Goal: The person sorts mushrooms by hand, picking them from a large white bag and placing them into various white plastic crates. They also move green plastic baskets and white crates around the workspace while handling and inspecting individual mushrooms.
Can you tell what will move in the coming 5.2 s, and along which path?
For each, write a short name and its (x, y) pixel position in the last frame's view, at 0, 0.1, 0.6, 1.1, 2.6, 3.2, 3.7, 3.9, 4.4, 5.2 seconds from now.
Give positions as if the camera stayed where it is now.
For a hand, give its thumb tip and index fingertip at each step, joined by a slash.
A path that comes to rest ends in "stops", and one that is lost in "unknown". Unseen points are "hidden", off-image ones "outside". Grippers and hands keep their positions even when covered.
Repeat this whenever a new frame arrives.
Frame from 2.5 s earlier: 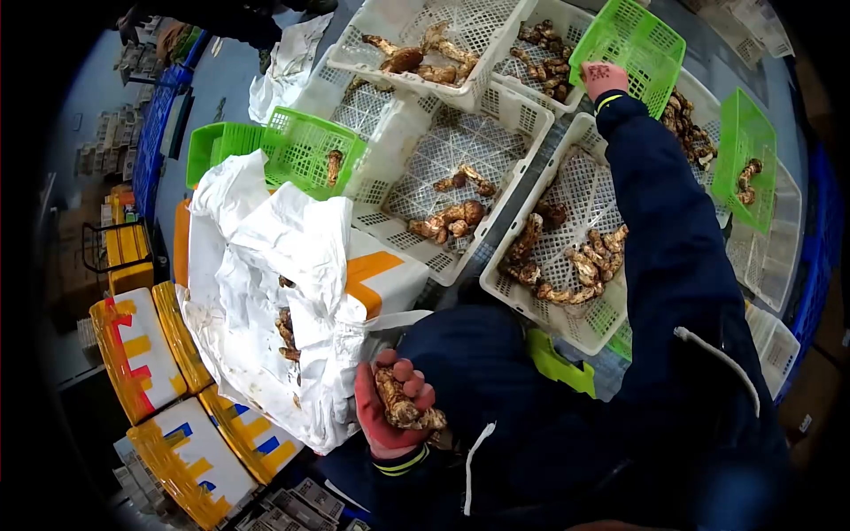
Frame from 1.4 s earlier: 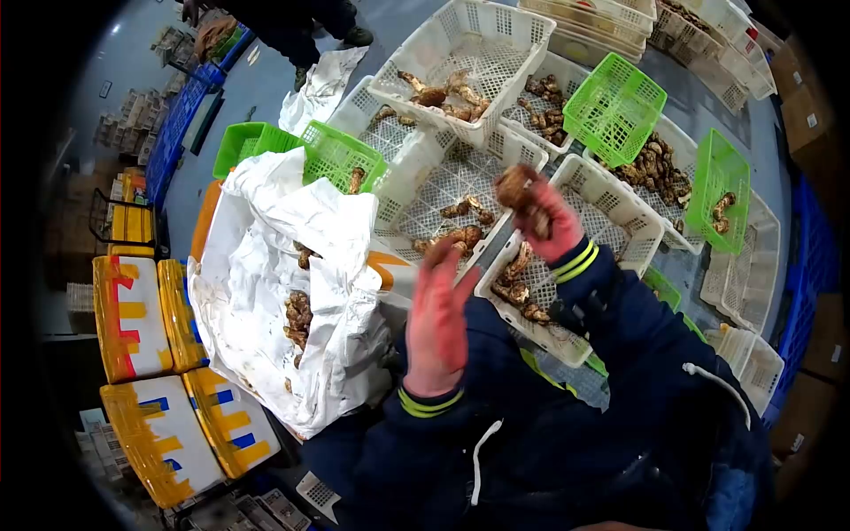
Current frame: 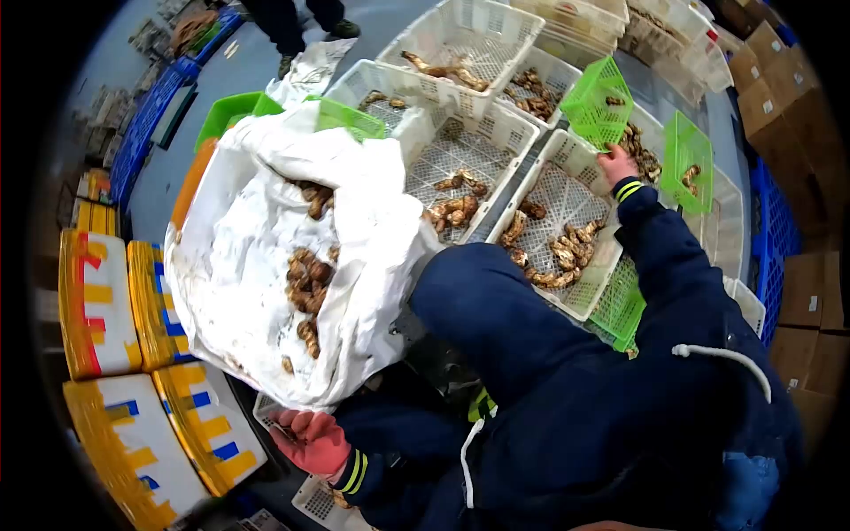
green plastic basket: (596, 104) (599, 101) (595, 93) (606, 100) (734, 241) (686, 279) (701, 256) (693, 258) (693, 243) hidden
left hand: (273, 429)/(271, 415) (287, 402)/(289, 383) (325, 318)/(342, 293) (307, 362)/(318, 335) (377, 365)/(406, 336) (391, 373)/(411, 344) (383, 379)/(411, 358) (405, 363)/(434, 346) (375, 361)/(402, 334) (307, 403)/(320, 366)
right hand: (597, 150)/(604, 140) (614, 150)/(623, 141) (593, 129)/(596, 124) (621, 155)/(616, 146) (706, 248)/(707, 249) (632, 308)/(636, 306) (637, 256)/(647, 242) (642, 303)/(653, 275) (651, 260)/(650, 253) (484, 151)/(471, 135)

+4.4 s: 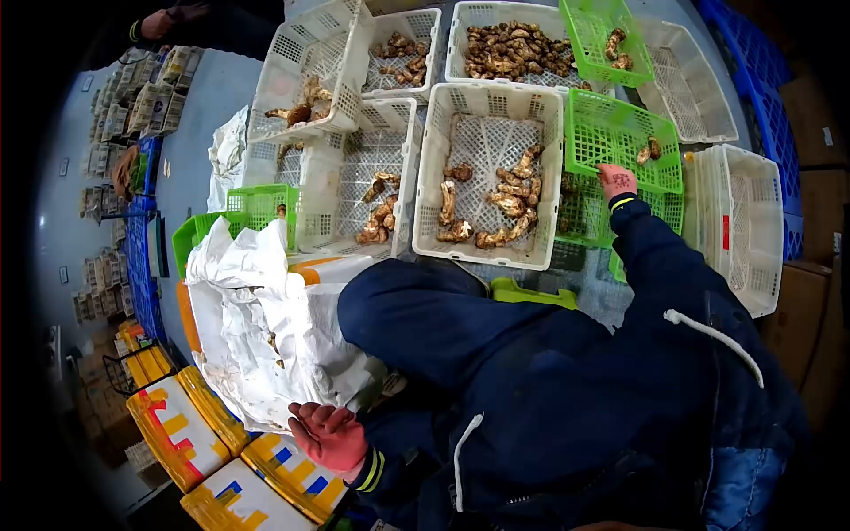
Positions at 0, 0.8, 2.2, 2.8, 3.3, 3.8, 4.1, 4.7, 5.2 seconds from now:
green plastic basket: (623, 142) hidden hidden (541, 218) stops
dark-capped mushroom: hidden hidden (242, 387) (288, 411) (286, 412) (290, 387) (296, 396) (294, 393) (302, 404)
left hand: (291, 420)/(293, 403) (288, 448)/(284, 424) (288, 423)/(291, 398) (308, 418)/(294, 407) (308, 418)/(296, 404) (305, 398)/(300, 385) (305, 407)/(304, 389) (311, 402)/(304, 390) (306, 413)/(308, 393)
right hand: (601, 169)/(597, 161) (288, 234)/(279, 222) (244, 392)/(233, 376) (287, 428)/(259, 392) (296, 428)/(262, 397) (291, 399)/(265, 376) (288, 408)/(267, 383) (291, 405)/(271, 379) (292, 414)/(274, 390)

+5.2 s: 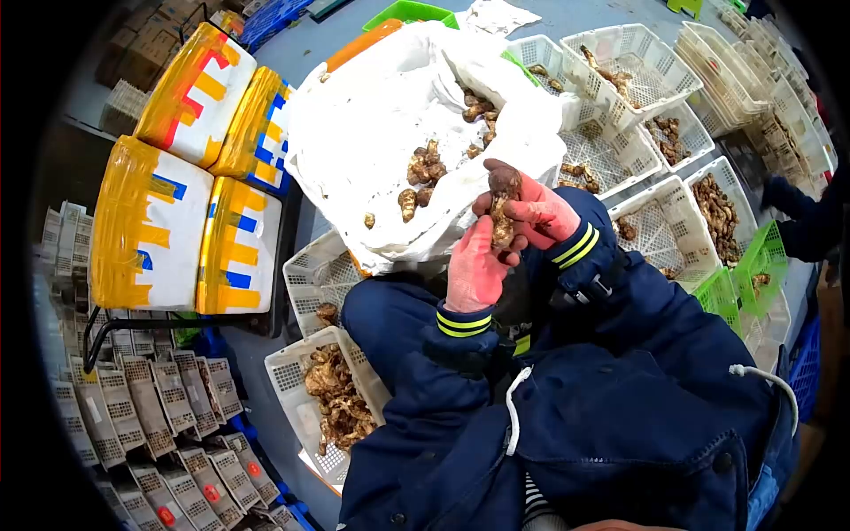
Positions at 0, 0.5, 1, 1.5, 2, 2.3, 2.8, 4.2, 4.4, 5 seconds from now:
dark-capped mushroom: (502, 207) (387, 257) (342, 421) hidden hidden hidden hidden hidden hidden hidden
mushroom with round tan cap: hidden hidden hidden (365, 188) (404, 232) (409, 231) (472, 194) (426, 239) (430, 242) (470, 205)
left hand: (481, 217)/(502, 208) (384, 276)/(400, 267) (325, 420)/(332, 411) (317, 330)/(331, 312) (409, 240)/(420, 224) (429, 239)/(425, 222) (450, 246)/(460, 238) (445, 262)/(436, 239) (436, 252)/(433, 236) (470, 228)/(469, 208)
right hand: (518, 201)/(490, 165) (414, 221)/(398, 189) (401, 216)/(395, 213) (394, 178)/(388, 147) (479, 204)/(465, 185) (476, 210)/(461, 191) (488, 185)/(472, 156) (451, 252)/(447, 210) (465, 235)/(458, 209) (486, 218)/(481, 178)

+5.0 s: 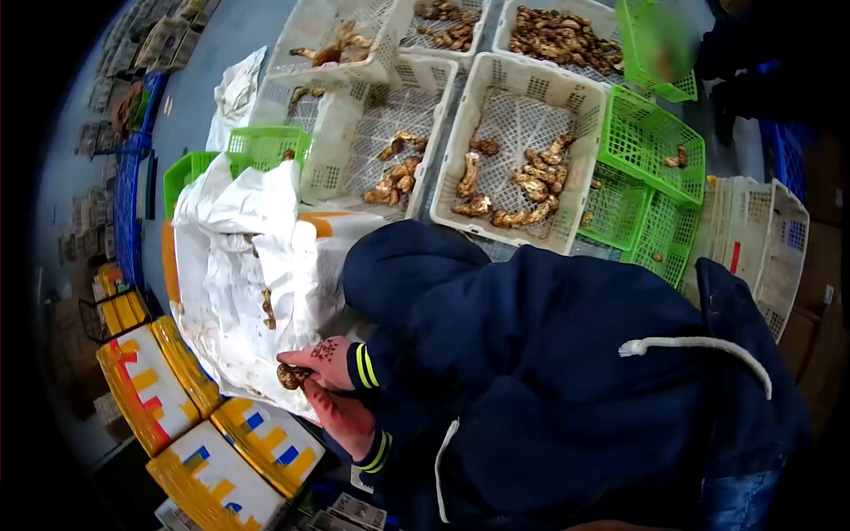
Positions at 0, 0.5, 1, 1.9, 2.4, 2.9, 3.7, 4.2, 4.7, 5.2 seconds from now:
mushroom with round tan cap: (296, 374) (461, 116) (587, 144) (543, 156) (336, 391) (332, 390) (446, 155) (392, 167) (364, 176) (217, 129)
left hand: (311, 390)/(303, 364) (307, 400)/(304, 370) (315, 395)/(319, 366) (329, 387)/(330, 358) (323, 381)/(334, 355) (315, 388)/(320, 345) (327, 367)/(337, 339) (306, 360)/(314, 336) (309, 334)/(318, 319) (281, 345)/(288, 310)
right hand: (311, 372)/(281, 351) (475, 125)/(441, 99) (589, 145)/(574, 129) (535, 184)/(528, 130) (379, 378)/(347, 363) (377, 376)/(356, 358) (463, 164)/(457, 172) (397, 167)/(402, 172) (373, 183)/(379, 183) (271, 171)/(260, 167)

